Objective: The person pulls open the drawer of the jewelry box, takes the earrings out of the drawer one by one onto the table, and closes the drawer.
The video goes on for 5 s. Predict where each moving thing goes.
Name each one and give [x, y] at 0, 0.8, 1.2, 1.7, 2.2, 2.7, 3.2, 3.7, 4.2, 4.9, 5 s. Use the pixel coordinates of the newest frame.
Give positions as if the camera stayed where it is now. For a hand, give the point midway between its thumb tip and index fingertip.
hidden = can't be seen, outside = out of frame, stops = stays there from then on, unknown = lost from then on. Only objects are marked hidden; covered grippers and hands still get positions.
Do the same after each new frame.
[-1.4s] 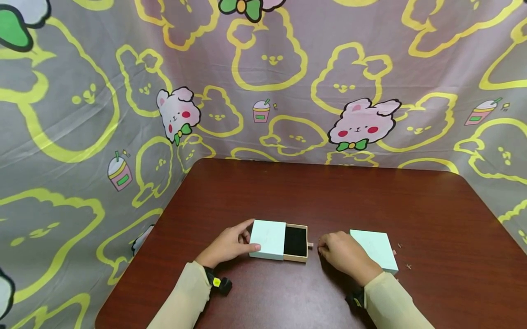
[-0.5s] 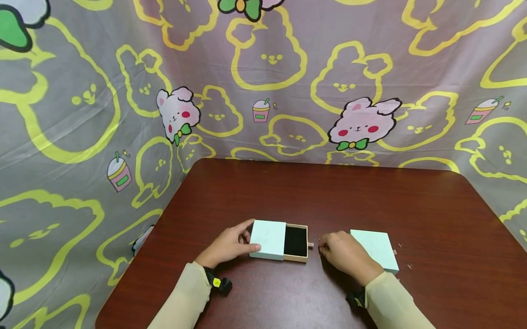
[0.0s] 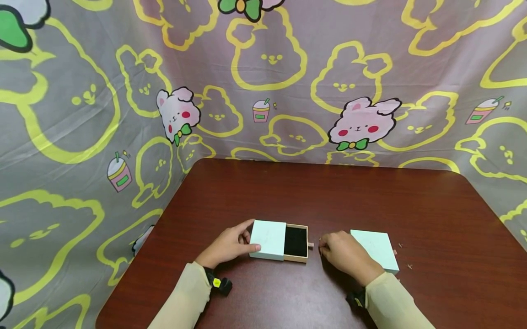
right hand: [321, 250] [322, 246] [321, 244] [315, 242] [310, 243] [308, 246] stops

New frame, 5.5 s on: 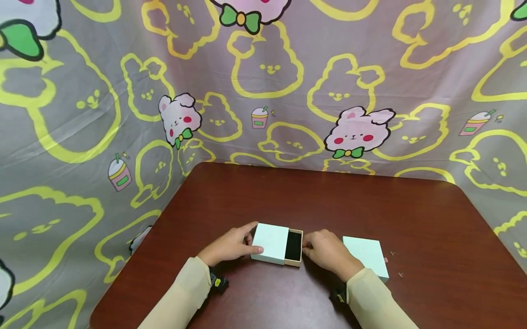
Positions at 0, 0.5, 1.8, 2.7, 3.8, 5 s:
pale mint jewelry box with sliding drawer: [274, 244] [275, 244] [280, 244] [283, 245] stops
left hand: [261, 236] [263, 236] [270, 238] [272, 238] [277, 240] [280, 239]

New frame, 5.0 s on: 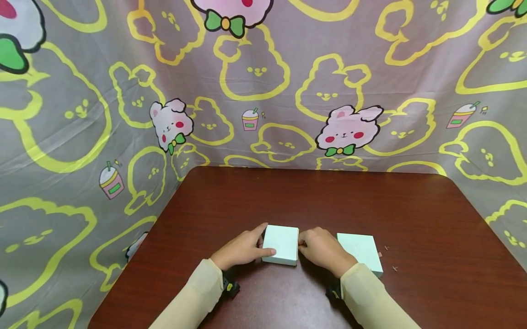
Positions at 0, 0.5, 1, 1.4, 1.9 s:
left hand: [273, 239] [274, 239] [274, 239] [268, 234] [265, 233]
right hand: [301, 250] [300, 249] [301, 250] [302, 249] [314, 251]

